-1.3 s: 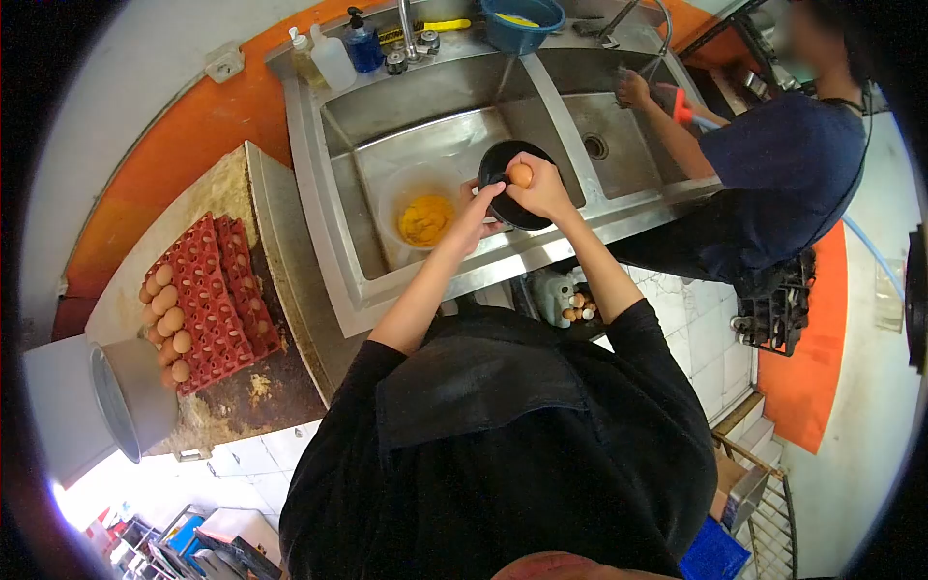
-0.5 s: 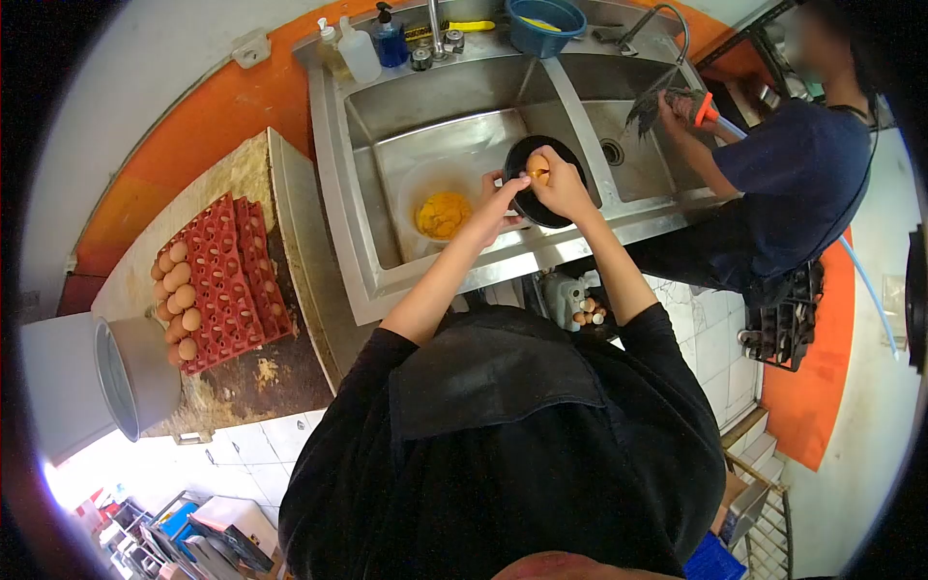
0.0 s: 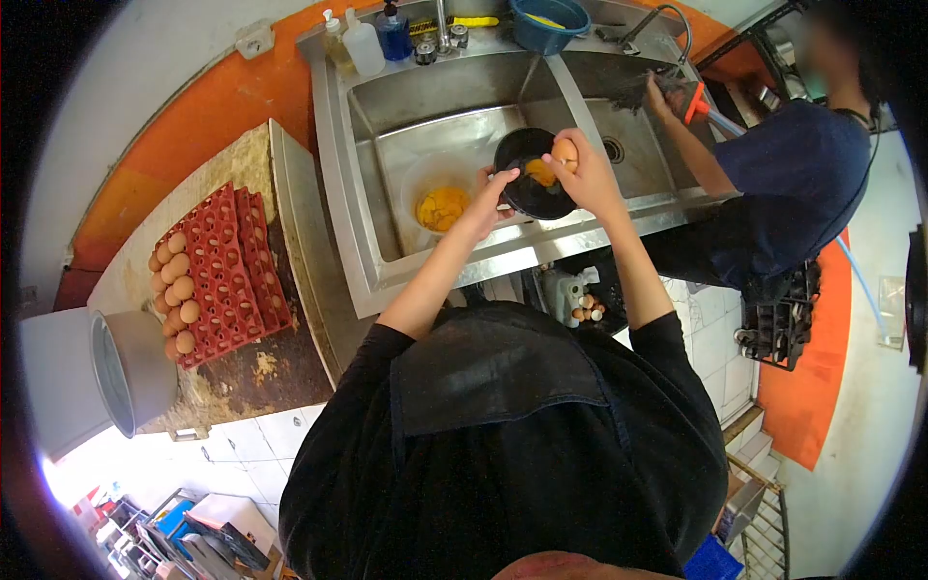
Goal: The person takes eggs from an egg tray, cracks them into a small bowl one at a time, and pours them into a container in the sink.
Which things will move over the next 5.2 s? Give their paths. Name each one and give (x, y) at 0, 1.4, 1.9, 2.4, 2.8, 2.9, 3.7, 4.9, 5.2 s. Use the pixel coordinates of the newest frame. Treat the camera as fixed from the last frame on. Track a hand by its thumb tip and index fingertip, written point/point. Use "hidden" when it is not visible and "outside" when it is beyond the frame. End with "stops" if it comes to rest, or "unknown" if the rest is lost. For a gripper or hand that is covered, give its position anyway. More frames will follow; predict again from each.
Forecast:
small black bowl: (536, 174) (399, 203) (400, 183) (457, 173) (480, 178) (483, 178) (557, 172) (444, 177) (421, 184)
brown egg: (190, 310) (180, 324) (239, 209) (571, 186) (581, 204) (581, 198) (564, 155) (596, 298) hidden
left hand: (515, 168)/(501, 167) (400, 230)/(405, 219) (379, 202)/(364, 207) (438, 175)/(423, 177) (463, 176)/(444, 181) (467, 175)/(449, 179) (539, 163)/(521, 160) (450, 197)/(428, 162) (430, 200)/(401, 179)
right hand: (548, 153)/(560, 136) (185, 331)/(174, 309) (251, 180)/(226, 201) (557, 178)/(572, 181) (569, 194)/(579, 193) (571, 188)/(579, 188) (551, 155)/(557, 145) (596, 300)/(616, 269) (400, 230)/(382, 193)

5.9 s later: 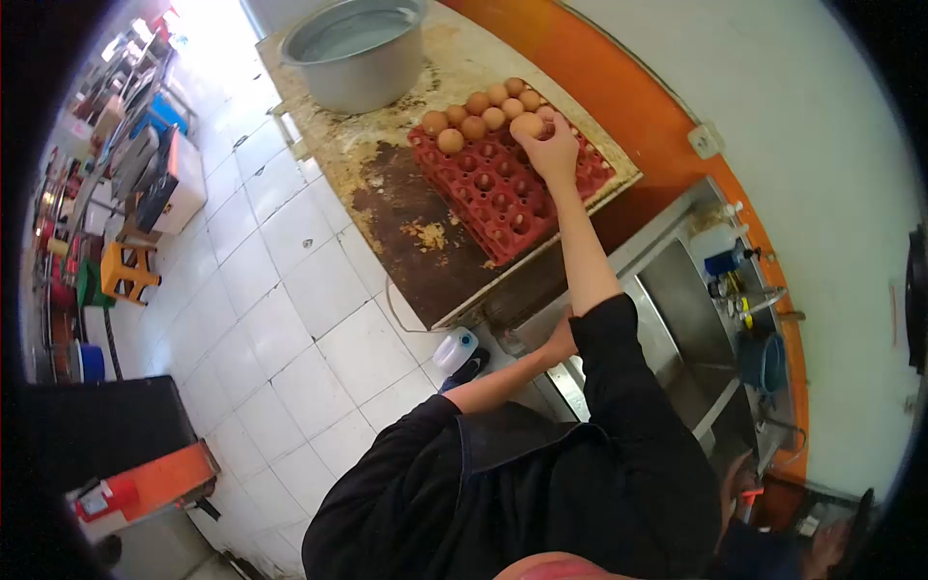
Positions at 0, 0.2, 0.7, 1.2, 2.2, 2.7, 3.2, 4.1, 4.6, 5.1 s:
small black bowl: (634, 335) (630, 330) (659, 364) (654, 377) (685, 433) (675, 416) (657, 363) (640, 319) (650, 337) (661, 383)
brown egg: (526, 128) (638, 207) (682, 428) (647, 456) (702, 430) (699, 453) (579, 507) hidden hidden hidden
brown egg: (530, 124) (530, 124) (530, 124) (530, 124) (530, 124) (530, 124) (530, 124) (528, 119) (720, 353) (647, 455)
left hand: (605, 337)/(591, 296) (614, 327)/(597, 309) (659, 354)/(644, 339) (656, 368)/(640, 352) (692, 420)/(679, 403) (675, 400)/(667, 396) (650, 367)/(665, 338) (611, 336)/(607, 305) (647, 327)/(635, 320) (661, 372)/(650, 360)
right hand: (522, 127)/(544, 109) (652, 203)/(647, 185) (697, 418)/(689, 418) (655, 445)/(658, 451) (702, 428)/(712, 425) (698, 447)/(704, 444) (600, 504)/(624, 509) (520, 125)/(545, 105) (726, 363)/(725, 341) (654, 443)/(659, 452)

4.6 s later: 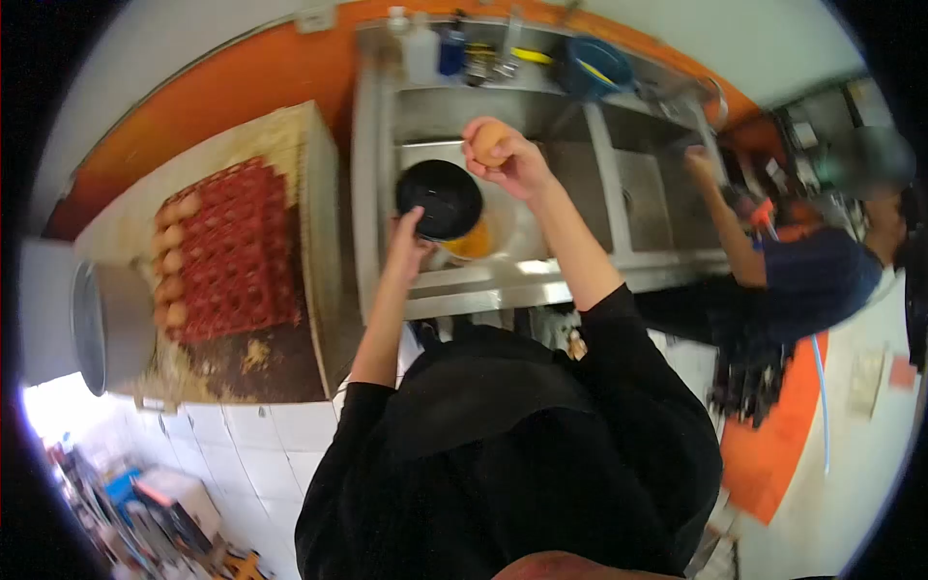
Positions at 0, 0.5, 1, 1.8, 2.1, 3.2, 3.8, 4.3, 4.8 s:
small black bowl: (439, 200) (506, 209) (566, 225) (591, 227) (544, 215) (399, 254) (464, 200) (518, 213) (536, 219)
brown egg: (492, 142) (590, 251) (604, 223) (637, 218) (628, 295) hidden hidden hidden hidden
brown egg: (190, 204) (190, 204) (190, 204) (190, 204) (190, 204) (180, 212) (535, 159) (591, 248) (595, 230)
left hand: (420, 203)/(415, 205) (489, 206)/(475, 205) (553, 217)/(533, 211) (574, 217)/(560, 213) (519, 206)/(521, 212) (407, 249)/(387, 245) (447, 204)/(433, 204) (502, 209)/(485, 206) (523, 214)/(501, 208)
right hand: (497, 149)/(473, 133) (580, 240)/(594, 239) (597, 229)/(598, 214) (624, 215)/(631, 209) (619, 288)/(622, 287) (180, 218)/(180, 197) (540, 152)/(522, 144) (584, 238)/(594, 240) (588, 230)/(586, 225)

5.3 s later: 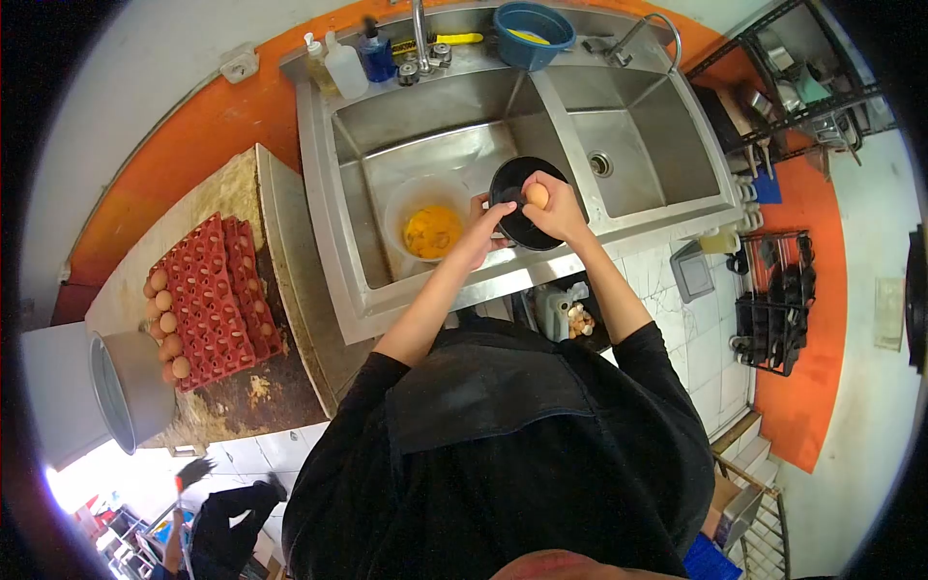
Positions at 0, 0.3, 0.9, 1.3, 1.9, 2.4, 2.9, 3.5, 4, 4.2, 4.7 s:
small black bowl: (531, 204) (530, 203) (506, 200) (437, 206) (387, 217) (370, 226) (428, 217) (448, 210) (463, 211) (512, 212) (569, 213)
brown egg: (536, 194) (532, 188) (596, 212) hidden hidden hidden hidden hidden hidden hidden hidden
brown egg: (180, 367) (180, 367) (180, 367) (180, 367) (181, 369) (178, 354) (373, 157) (567, 214) (572, 213) (570, 193) (579, 193)
left hand: (512, 199)/(494, 193) (511, 198)/(493, 192) (477, 202)/(473, 197) (441, 225)/(421, 194) (382, 240)/(376, 228) (365, 255)/(356, 240) (404, 218)/(395, 215) (427, 211)/(419, 211) (442, 210)/(429, 209) (496, 209)/(482, 205) (552, 201)/(534, 195)
right hand: (530, 201)/(531, 190) (523, 193)/(528, 180) (575, 217)/(587, 205) (585, 307)/(599, 268) (178, 385)/(163, 366) (176, 375)/(167, 352) (365, 151)/(346, 155) (554, 207)/(565, 203) (564, 207)/(572, 203) (562, 194)/(561, 184) (568, 199)/(572, 186)

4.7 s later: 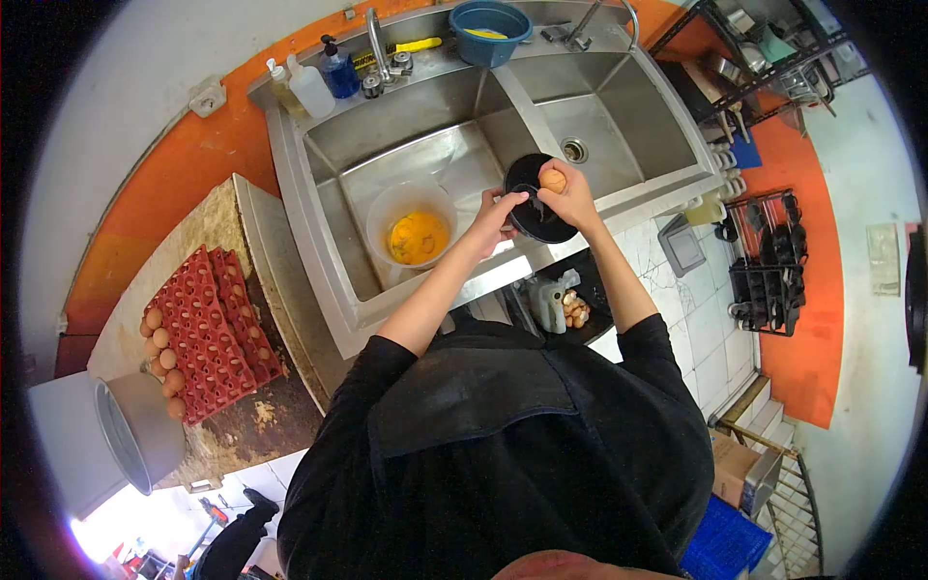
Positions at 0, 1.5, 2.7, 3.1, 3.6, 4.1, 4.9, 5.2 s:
small black bowl: (544, 200) (424, 214) hidden (377, 233) (407, 212) (433, 207) (515, 190) (516, 193)
brown egg: (552, 180) (584, 302) hidden hidden hidden hidden hidden hidden
brown egg: (167, 358) (167, 358) (170, 383) (266, 202) (523, 182) (543, 210) (523, 174) (522, 172)
left hand: (525, 190)/(507, 188) (423, 216)/(396, 201) (337, 285)/(321, 277) (353, 248)/(348, 251) (384, 219)/(377, 219) (412, 211)/(405, 211) (492, 184)/(477, 178) (495, 188)/(479, 184)
right hand: (541, 186)/(544, 173) (586, 291)/(603, 263) (168, 397)/(153, 375) (263, 186)/(230, 205) (511, 176)/(513, 178) (536, 208)/(543, 202) (515, 182)/(515, 167) (512, 178)/(518, 161)

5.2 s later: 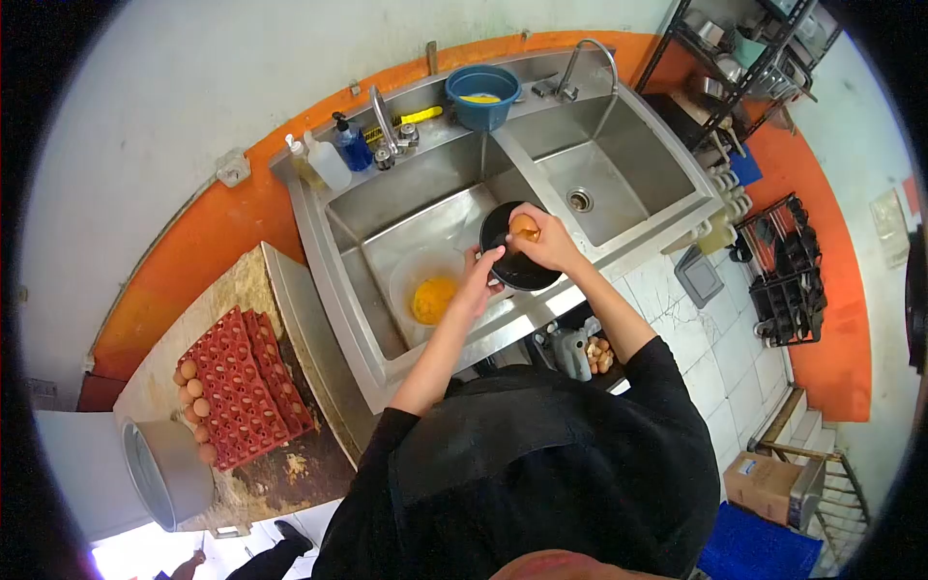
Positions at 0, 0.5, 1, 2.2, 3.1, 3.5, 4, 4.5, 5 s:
small black bowl: (521, 248) (504, 252) (421, 280) hidden (397, 296) (390, 297) (394, 293) (398, 294) (461, 275)
brown egg: (523, 228) (556, 242) hidden hidden hidden hidden hidden hidden hidden
brown egg: (207, 454) (207, 454) (207, 454) (198, 444) (531, 244) (543, 257) (553, 253) (522, 245) (477, 233)
left hand: (500, 245)/(486, 243) (476, 255)/(475, 258) (427, 299)/(406, 272) (363, 352)/(355, 346) (379, 305)/(374, 308) (374, 306)/(366, 310) (376, 303)/(371, 305) (381, 304)/(375, 306) (440, 280)/(430, 276)
right hand: (513, 235)/(516, 218) (540, 246)/(546, 230) (595, 314)/(613, 281) (188, 450)/(183, 444) (509, 252)/(514, 254) (527, 273)/(532, 263) (531, 269)/(547, 259) (541, 264)/(546, 257) (461, 255)/(453, 240)

